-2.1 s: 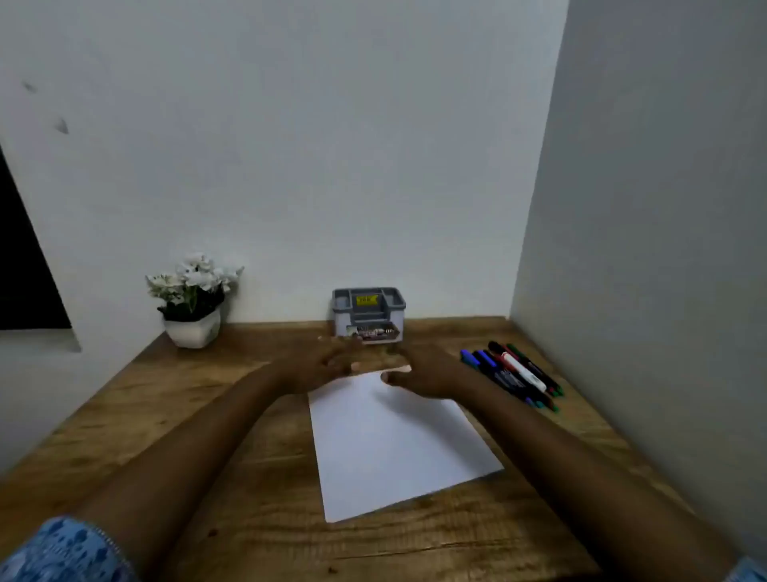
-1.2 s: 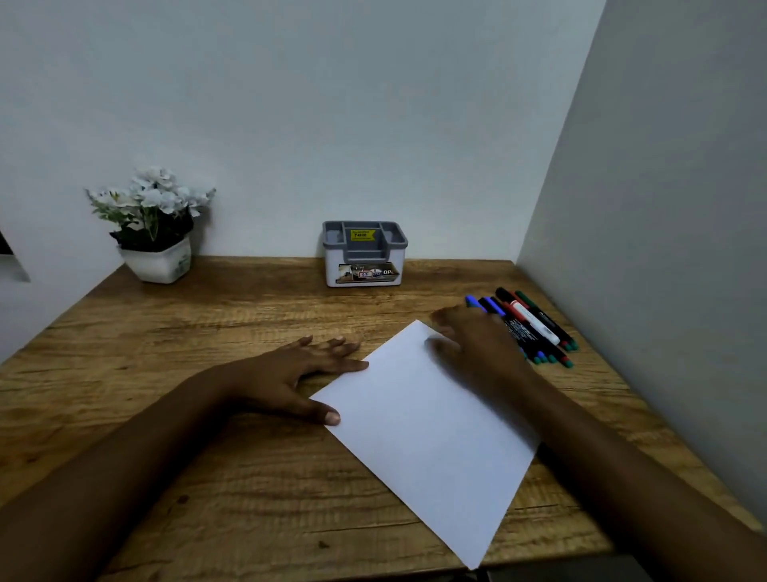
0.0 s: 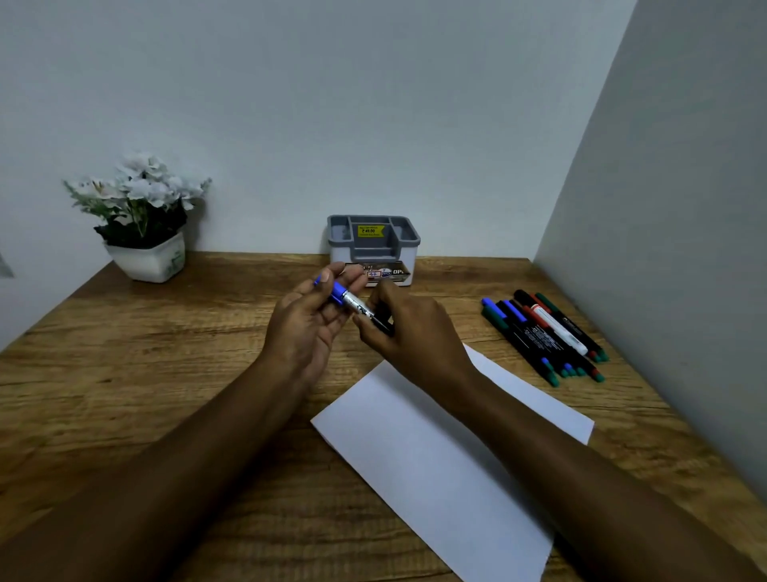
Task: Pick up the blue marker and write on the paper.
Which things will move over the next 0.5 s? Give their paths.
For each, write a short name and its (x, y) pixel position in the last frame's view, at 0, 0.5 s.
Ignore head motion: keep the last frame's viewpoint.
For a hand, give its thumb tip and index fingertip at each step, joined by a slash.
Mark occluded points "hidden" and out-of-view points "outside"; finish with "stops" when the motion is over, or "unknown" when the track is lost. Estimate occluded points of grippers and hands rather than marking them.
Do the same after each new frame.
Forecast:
left hand: (330, 273)/(346, 265) (315, 268)/(331, 259)

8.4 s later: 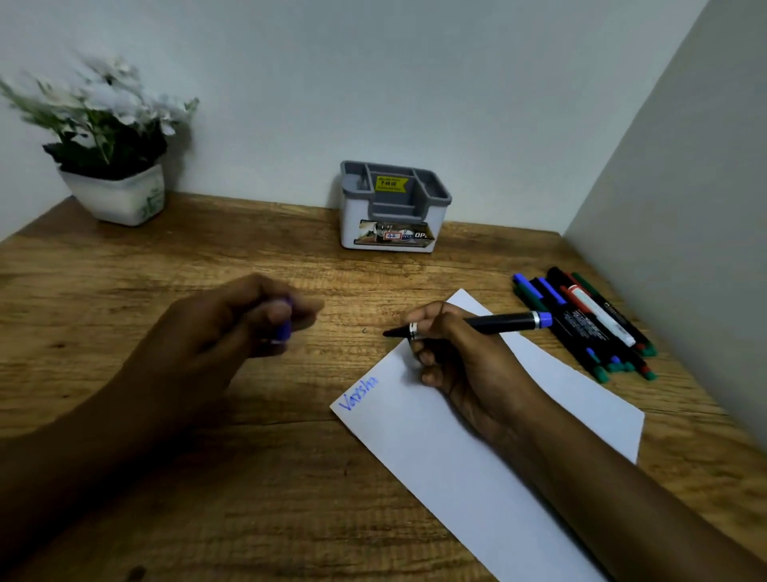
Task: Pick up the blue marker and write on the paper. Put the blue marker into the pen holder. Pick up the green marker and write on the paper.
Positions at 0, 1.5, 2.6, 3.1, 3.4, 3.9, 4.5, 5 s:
thick blue marker: hidden (404, 265) (354, 143) (356, 149) (363, 158) stops
green marker: (562, 335) (562, 335) (562, 335) (562, 335) (562, 335) (562, 335) (562, 335) (539, 313)

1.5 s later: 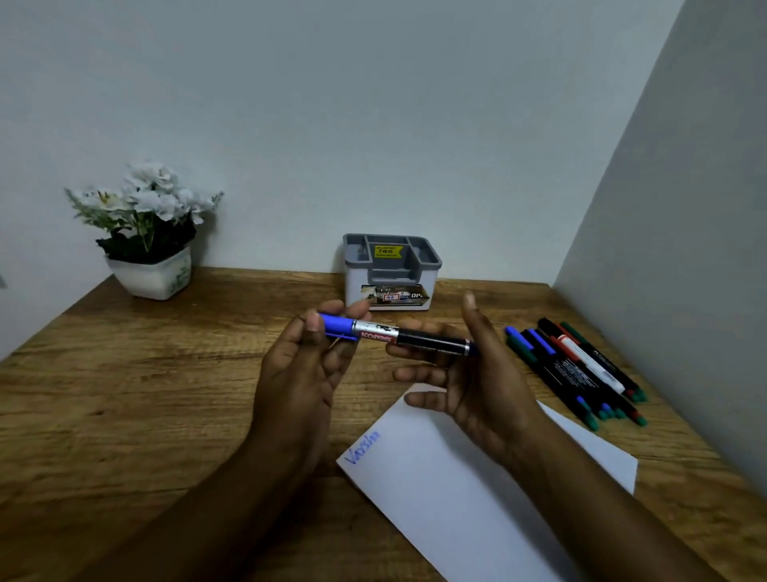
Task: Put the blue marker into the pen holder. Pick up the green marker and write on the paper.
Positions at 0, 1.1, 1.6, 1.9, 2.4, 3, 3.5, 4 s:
thick blue marker: (393, 335) (353, 222) (356, 226) (362, 232) stops
green marker: (554, 384) (554, 384) (554, 384) (554, 384) (554, 384) (554, 384) (529, 364) (421, 401)
left hand: (318, 316)/(346, 308) (329, 362)/(312, 329) (327, 363)/(312, 330) (328, 362)/(312, 328) (328, 362)/(312, 329) (328, 364)/(312, 332) (336, 369)/(328, 341) (364, 344)/(385, 330)
right hand: (457, 299)/(389, 331) (346, 244)/(355, 237) (359, 233)/(366, 230) (361, 229)/(371, 223) (375, 280)/(381, 236) (517, 320)/(519, 319) (521, 359)/(540, 359) (384, 379)/(400, 370)

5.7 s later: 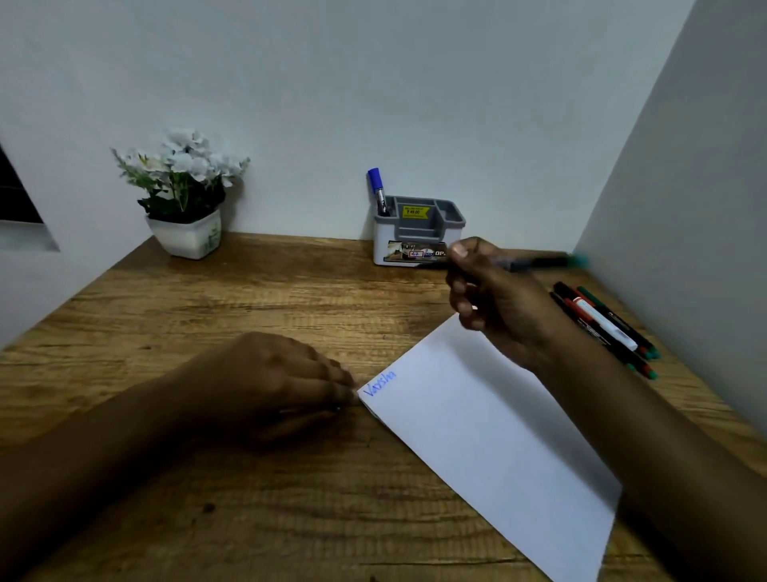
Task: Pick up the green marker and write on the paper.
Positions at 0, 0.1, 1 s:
green marker: (501, 263) (480, 276) (435, 353)
right hand: (448, 251)/(448, 260) (425, 264)/(430, 287) (384, 388)/(380, 391)

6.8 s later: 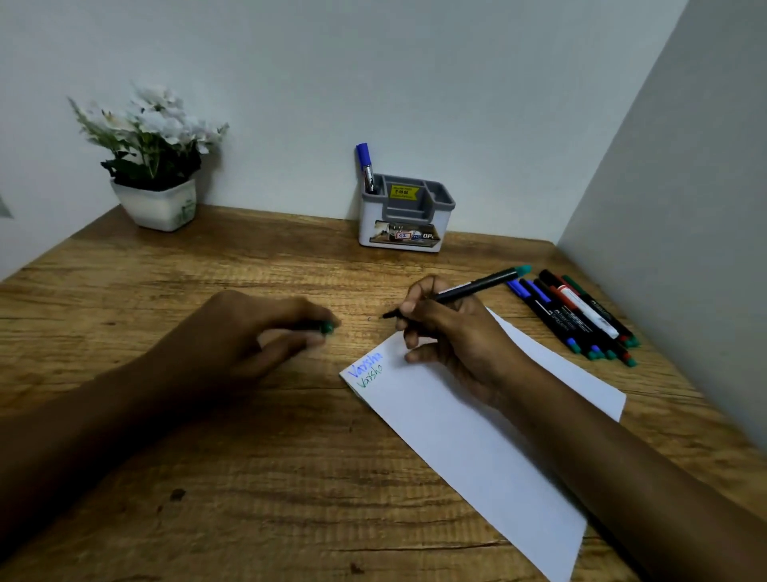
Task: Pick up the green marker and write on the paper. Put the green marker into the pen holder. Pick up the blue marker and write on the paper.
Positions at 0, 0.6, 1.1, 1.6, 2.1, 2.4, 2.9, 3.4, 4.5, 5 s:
green marker: (458, 293) (473, 282) (472, 285) (445, 303) (456, 267) (418, 150) (369, 160) (370, 174) stops
slim blue marker: (544, 317) (544, 317) (544, 317) (544, 317) (544, 317) hidden hidden hidden (522, 301) (434, 296)
slim blue marker cap: (518, 288) (518, 288) (518, 288) (518, 288) hidden hidden hidden hidden (496, 284) (376, 272)
left hand: (329, 328)/(339, 315) (354, 264)/(354, 263) (356, 273)/(357, 270) (373, 295)/(376, 286) (339, 301)/(335, 274) (344, 312)/(333, 280) (343, 311)/(335, 279) (344, 312)/(335, 280) (345, 317)/(340, 286) (356, 263)/(369, 245)
right hand: (397, 306)/(406, 305) (438, 274)/(423, 270) (431, 278)/(429, 279) (412, 299)/(412, 298) (454, 255)/(430, 241) (414, 154)/(430, 134) (363, 173)/(372, 158) (394, 185)/(395, 178) (514, 304)/(520, 303) (401, 303)/(402, 290)

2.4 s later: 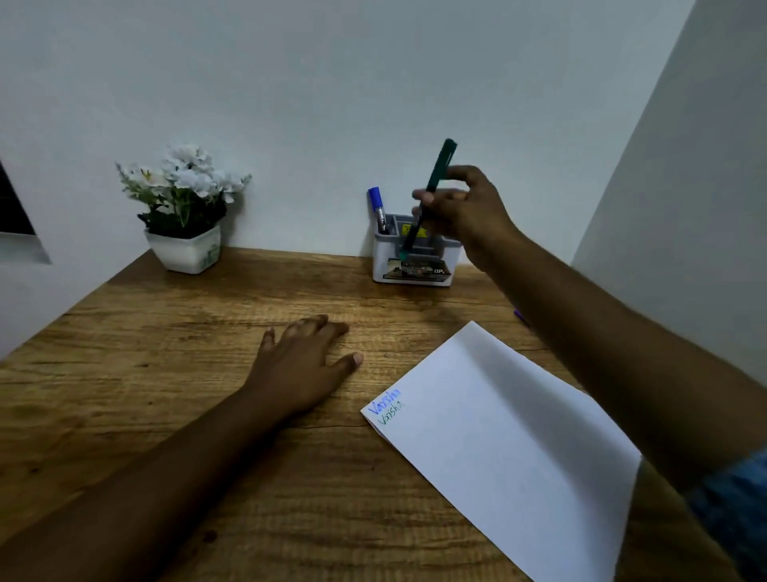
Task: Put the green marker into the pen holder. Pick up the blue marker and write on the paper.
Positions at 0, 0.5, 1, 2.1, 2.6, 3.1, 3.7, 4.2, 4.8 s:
green marker: (428, 199) (380, 205) (382, 218) stops
slim blue marker: hidden hidden hidden (533, 337) (452, 346) (431, 357) (432, 355) (434, 348) (527, 265)
slim blue marker cap: hidden hidden hidden (506, 317) (392, 314) (374, 319) (367, 319) (263, 282) (372, 400)
left hand: (361, 349)/(349, 318) (360, 348)/(350, 317) (361, 350)/(350, 318) (362, 355)/(355, 324) (373, 306)/(385, 288) (361, 303)/(371, 294) (353, 304)/(362, 294) (245, 271)/(247, 262) (380, 409)/(404, 398)
right hand: (423, 200)/(437, 181) (375, 215)/(382, 200) (404, 226)/(405, 220) (526, 337)/(532, 336) (416, 342)/(417, 330) (393, 343)/(405, 344) (394, 339)/(403, 339) (412, 346)/(421, 345) (475, 281)/(459, 270)

